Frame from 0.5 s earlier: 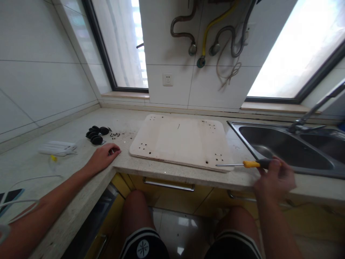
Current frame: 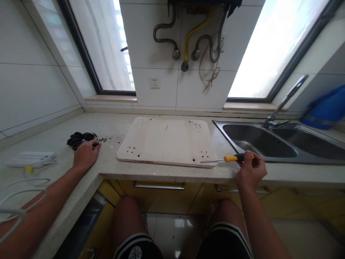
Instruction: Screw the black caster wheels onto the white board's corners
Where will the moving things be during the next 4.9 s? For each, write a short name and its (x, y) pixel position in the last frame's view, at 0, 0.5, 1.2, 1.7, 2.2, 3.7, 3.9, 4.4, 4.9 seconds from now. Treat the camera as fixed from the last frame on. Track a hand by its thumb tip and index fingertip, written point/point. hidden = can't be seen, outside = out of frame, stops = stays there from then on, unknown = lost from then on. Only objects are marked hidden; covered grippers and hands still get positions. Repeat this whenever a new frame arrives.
yellow and black screwdriver: (229, 158) (221, 157) (230, 128) (137, 136) (188, 124) (184, 187) (175, 183) (157, 162) (213, 142)
left hand: (101, 145)/(100, 146) (123, 142)/(125, 144) (122, 141)/(121, 145) (120, 141)/(121, 146) (120, 141)/(121, 146) (116, 139)/(122, 142) (116, 138)/(122, 142) (112, 136)/(122, 141) unknown
right hand: (249, 150)/(249, 153) (230, 155)/(240, 158) (222, 129)/(226, 130) (141, 138)/(144, 135) (188, 129)/(192, 125) (184, 201)/(184, 188) (176, 191)/(178, 180) (158, 172)/(155, 160) (209, 146)/(213, 140)

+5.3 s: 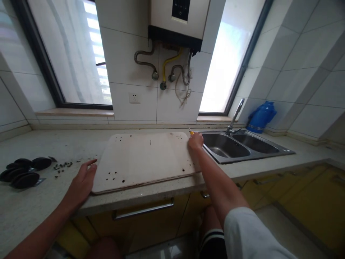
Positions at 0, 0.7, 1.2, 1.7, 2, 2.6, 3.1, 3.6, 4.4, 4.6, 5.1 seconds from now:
yellow and black screwdriver: (191, 133) (174, 122) (128, 143) (185, 131) (197, 143) (198, 146) (199, 145) stops
black caster wheel: (25, 180) (25, 180) (25, 180) (25, 180) (25, 180) (25, 180) (25, 180) (72, 158) (118, 137) stops
left hand: (97, 164)/(97, 162) (95, 161)/(100, 161) (95, 161)/(99, 161) (97, 162)/(100, 162) (98, 162)/(99, 162) (118, 171)/(98, 155) (122, 173)/(104, 158) unknown
right hand: (181, 132)/(185, 130) (165, 124)/(168, 121) (129, 145)/(131, 143) (181, 131)/(184, 130) (191, 144)/(194, 142) (191, 146)/(194, 149) (193, 146)/(195, 148) (194, 143)/(197, 149) stops

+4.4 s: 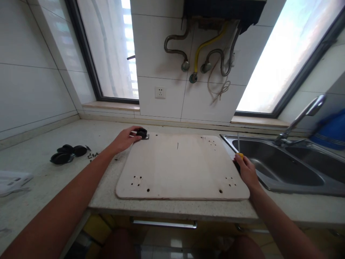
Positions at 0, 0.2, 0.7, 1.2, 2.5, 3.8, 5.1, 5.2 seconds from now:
yellow and black screwdriver: (240, 155) (238, 155) (238, 154) (237, 154) hidden (146, 114) stops

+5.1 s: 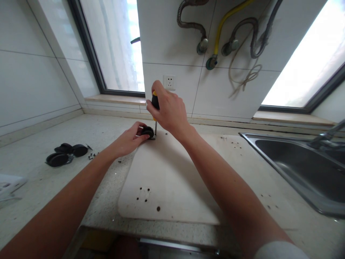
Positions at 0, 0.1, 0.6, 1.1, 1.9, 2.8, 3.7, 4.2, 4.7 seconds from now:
yellow and black screwdriver: (156, 112) (155, 111) (154, 112) (154, 113) (153, 115) (156, 113) (163, 108) (170, 103) (172, 104)
left hand: (150, 135)/(147, 129) (150, 135)/(146, 129) (150, 135)/(147, 130) (79, 141)/(75, 141) (88, 168)/(91, 169) (152, 126)/(151, 126) (153, 130)/(153, 127) stops
right hand: (151, 100)/(151, 95) (150, 100)/(151, 94) (151, 102)/(150, 95) (149, 103)/(148, 97) (148, 104)/(145, 98) (153, 102)/(152, 95) (162, 93)/(161, 87) (174, 84)/(178, 80) (177, 88)/(183, 88)

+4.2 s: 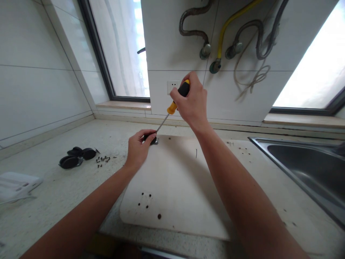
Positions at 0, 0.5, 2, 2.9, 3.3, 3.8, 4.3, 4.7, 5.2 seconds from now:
yellow and black screwdriver: (172, 108) (175, 109) (182, 102) (163, 114) (162, 115) (161, 114) (159, 115) (160, 119) (158, 120)
small dark screw: (156, 134) (156, 133) hidden (160, 142) stops
left hand: (156, 134)/(156, 132) (156, 134)/(155, 131) (160, 142)/(159, 131) (154, 143)/(154, 129) stops
right hand: (175, 90)/(180, 86) (179, 93)/(185, 93) (187, 83)/(192, 77) (161, 101)/(163, 92) (159, 101)/(161, 90) (157, 102)/(158, 89) (156, 105)/(152, 94) (153, 101)/(154, 103) (148, 105)/(146, 100)

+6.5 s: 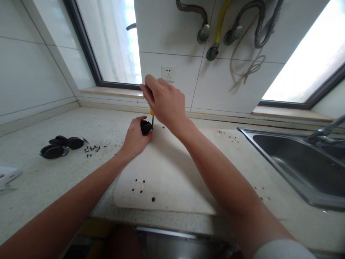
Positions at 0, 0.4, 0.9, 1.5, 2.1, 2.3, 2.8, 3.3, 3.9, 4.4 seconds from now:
right hand: (145, 85)/(143, 87) (140, 88)/(138, 86) (142, 89)/(143, 82) (144, 91)/(144, 84) (144, 96)/(136, 82) (139, 96)/(140, 86) (146, 92)/(143, 85) (143, 90)/(147, 91) (137, 84)/(144, 88) (137, 84)/(145, 92)

